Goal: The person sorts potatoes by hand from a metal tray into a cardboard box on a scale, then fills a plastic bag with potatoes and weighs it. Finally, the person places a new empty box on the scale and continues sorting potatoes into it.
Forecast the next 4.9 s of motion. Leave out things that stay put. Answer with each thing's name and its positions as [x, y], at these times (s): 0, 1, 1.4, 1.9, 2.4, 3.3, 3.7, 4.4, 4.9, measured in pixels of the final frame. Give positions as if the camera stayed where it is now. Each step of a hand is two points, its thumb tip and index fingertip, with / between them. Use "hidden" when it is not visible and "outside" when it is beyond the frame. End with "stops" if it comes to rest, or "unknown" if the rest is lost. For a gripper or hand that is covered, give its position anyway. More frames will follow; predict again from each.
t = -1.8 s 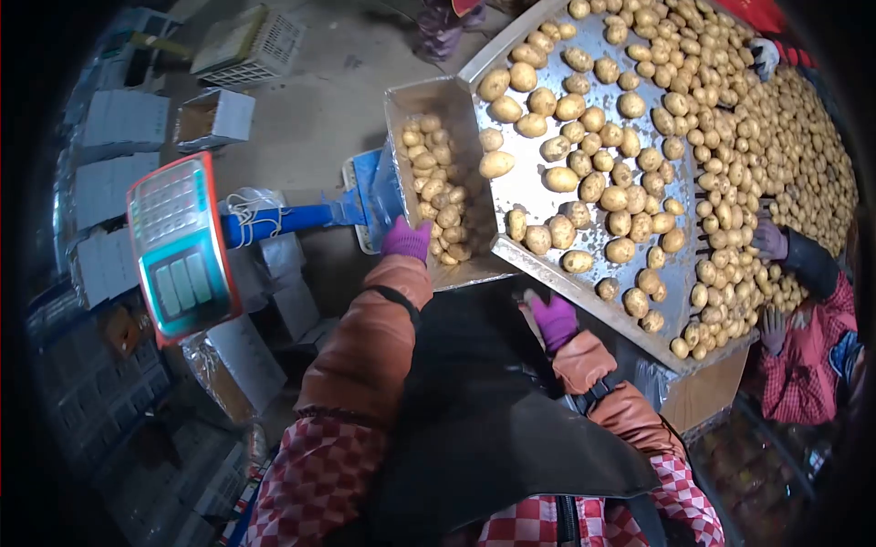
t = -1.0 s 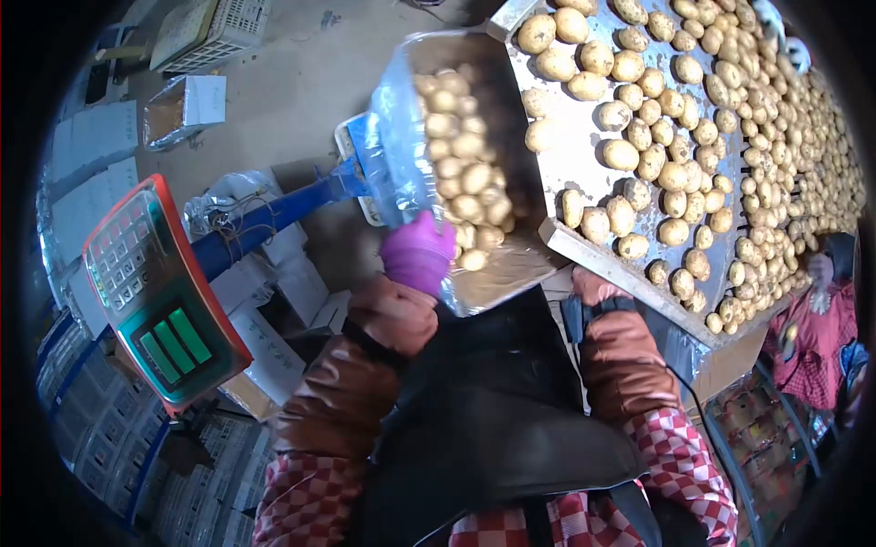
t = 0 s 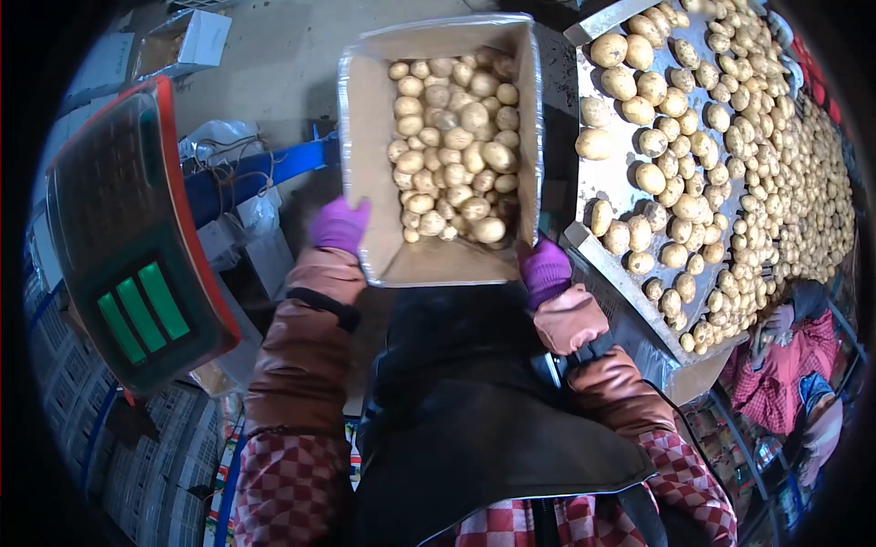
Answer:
plastic-lined cardboard box of potatoes: [443, 150] [462, 145] [462, 145] [462, 145] [462, 145] [453, 150] [465, 150] [475, 131] [475, 131]
left hand: [377, 199]/[364, 203] [451, 199]/[454, 158] [472, 215]/[458, 174] [485, 145]/[483, 110] [453, 238]/[447, 207] [387, 170]/[368, 163] [392, 171]/[369, 169] [401, 214]/[380, 175] [632, 233]/[643, 190]
right hand: [514, 250]/[529, 237] [553, 288]/[561, 260] [510, 242]/[511, 213] [685, 302]/[650, 265] [526, 254]/[520, 222] [525, 234]/[552, 212] [616, 233]/[624, 232] [579, 288]/[580, 273] [651, 350]/[651, 330]

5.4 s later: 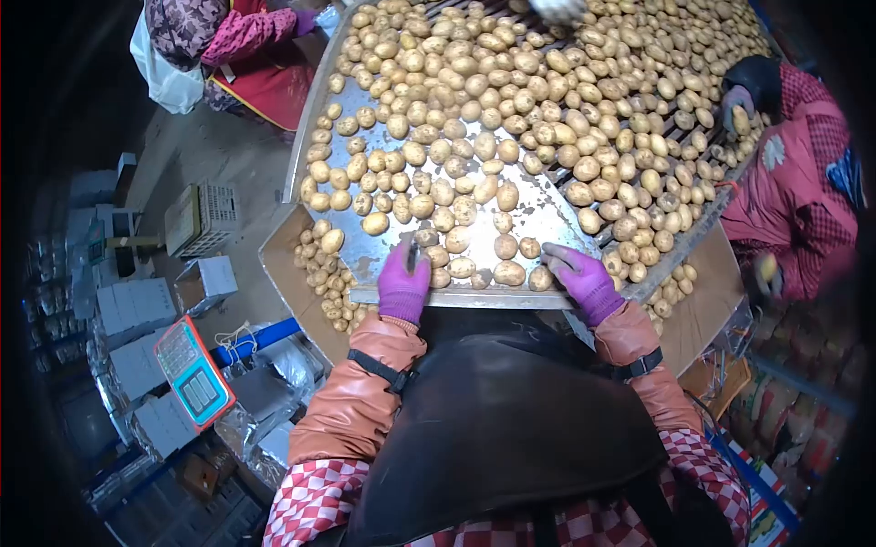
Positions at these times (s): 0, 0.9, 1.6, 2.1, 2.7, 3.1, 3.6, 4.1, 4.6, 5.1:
yellow potato: [375, 223] [354, 231] hidden hidden hidden hidden hidden hidden hidden hidden
oval yellow potato: hidden [367, 231] [367, 231] [365, 230] [309, 242] hidden hidden hidden hidden hidden
left hand: [431, 262]/[409, 235] [362, 230]/[338, 217] [333, 226]/[322, 217] [371, 221]/[354, 206] [324, 243]/[303, 233] [357, 199]/[341, 173] [367, 190]/[349, 168] [348, 223]/[317, 210] [419, 223]/[384, 193] [428, 192]/[408, 165]
right hand: [549, 266]/[542, 249] [420, 204]/[415, 188] [364, 209]/[360, 194] [375, 200]/[363, 194] [399, 218]/[374, 203] [402, 215]/[378, 199] [411, 218]/[385, 200] [365, 205]/[360, 196] [476, 176]/[473, 143] [581, 221]/[586, 197]

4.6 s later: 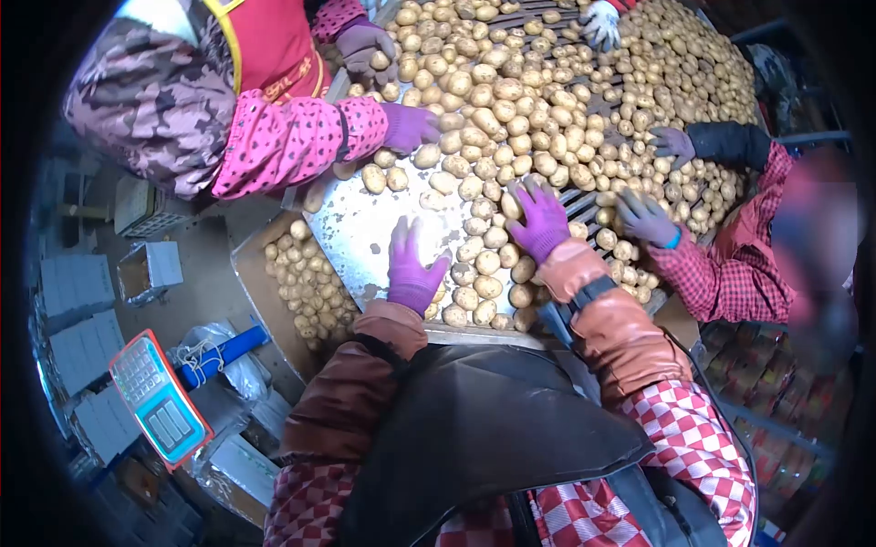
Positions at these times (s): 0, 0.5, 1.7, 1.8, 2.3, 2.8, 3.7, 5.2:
handful of potatoes: hidden hidden hidden hidden hidden [582, 274] [567, 239] [364, 318]
left hand: [441, 258]/[411, 221] [462, 231]/[449, 199] [406, 251]/[384, 230] [492, 243]/[479, 227] [515, 227]/[504, 215] [511, 203]/[507, 183] [561, 233]/[552, 209] [337, 314]/[335, 299]
right hand: [510, 223]/[513, 190] [595, 279]/[602, 260] [560, 268]/[556, 252] [546, 268]/[540, 256] [553, 265]/[547, 253] [591, 253]/[565, 250] [587, 217]/[555, 211] [394, 300]/[377, 281]

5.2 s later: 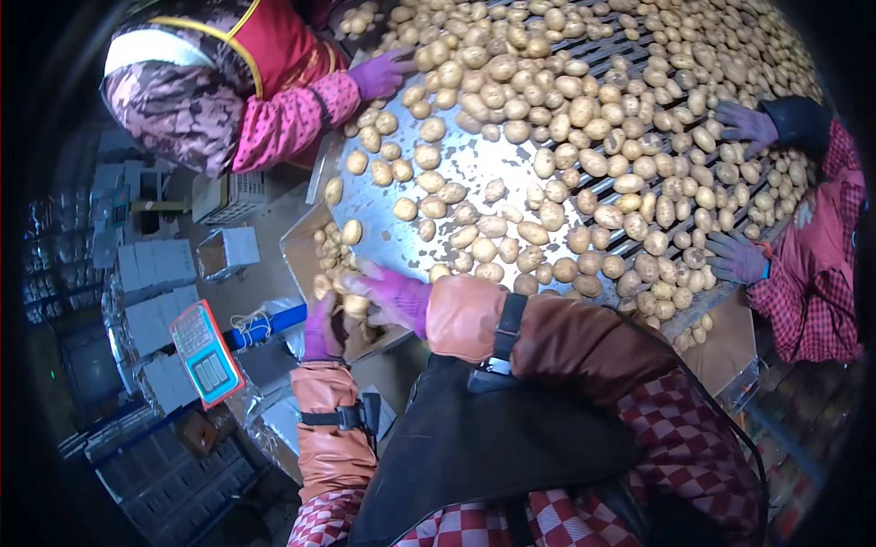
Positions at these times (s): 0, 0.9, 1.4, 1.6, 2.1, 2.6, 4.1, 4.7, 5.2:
handful of potatoes: hidden hidden hidden hidden hidden hidden [575, 230] [574, 231] [563, 210]
left hand: [331, 293]/[337, 281] [443, 228]/[422, 201] [513, 292]/[522, 266] [537, 264]/[548, 237] [574, 250]/[586, 226] [622, 202]/[621, 200] [584, 201]/[593, 222] [585, 202]/[594, 221] [552, 176]/[587, 186]
right hand: [355, 284]/[358, 267] [642, 323]/[661, 304] [621, 285]/[647, 270] [610, 297]/[633, 272] [657, 299]/[664, 280] [674, 211]/[681, 200] [606, 199]/[611, 173] [688, 157]/[692, 144] [615, 139]/[621, 118]

